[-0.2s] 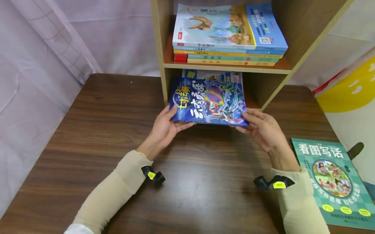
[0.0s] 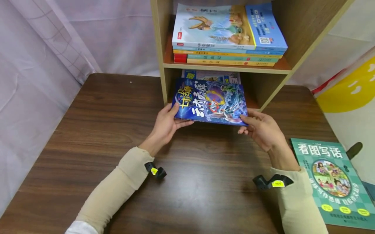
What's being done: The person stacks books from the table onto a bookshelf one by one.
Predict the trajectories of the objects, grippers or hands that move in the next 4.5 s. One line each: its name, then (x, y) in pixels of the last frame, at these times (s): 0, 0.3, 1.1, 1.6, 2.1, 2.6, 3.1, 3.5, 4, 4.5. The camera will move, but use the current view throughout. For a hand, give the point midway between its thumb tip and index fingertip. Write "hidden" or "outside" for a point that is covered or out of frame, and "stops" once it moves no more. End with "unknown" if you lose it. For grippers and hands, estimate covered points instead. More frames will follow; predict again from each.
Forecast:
dark blue-purple fantasy book: (210, 101) (211, 99) (212, 88) (212, 86) stops
right hand: (244, 112) (248, 110) (250, 102) (248, 99) (247, 97) (248, 97) (250, 99) (250, 98) (249, 99) (251, 103)

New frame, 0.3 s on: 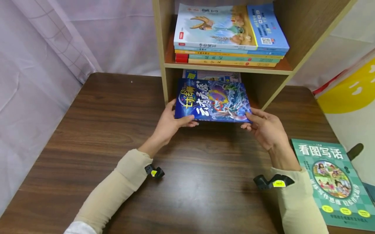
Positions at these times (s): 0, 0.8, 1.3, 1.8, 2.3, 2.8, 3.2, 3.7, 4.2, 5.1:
dark blue-purple fantasy book: (212, 99) (213, 89) (213, 86) stops
left hand: (192, 106) (186, 100) (186, 98) (187, 98) (187, 97) (188, 97) (188, 97) (187, 98) (188, 100) (249, 127)
right hand: (249, 110) (251, 102) (249, 99) (248, 97) (249, 98) (251, 99) (250, 99) (250, 99) (252, 104) (303, 155)

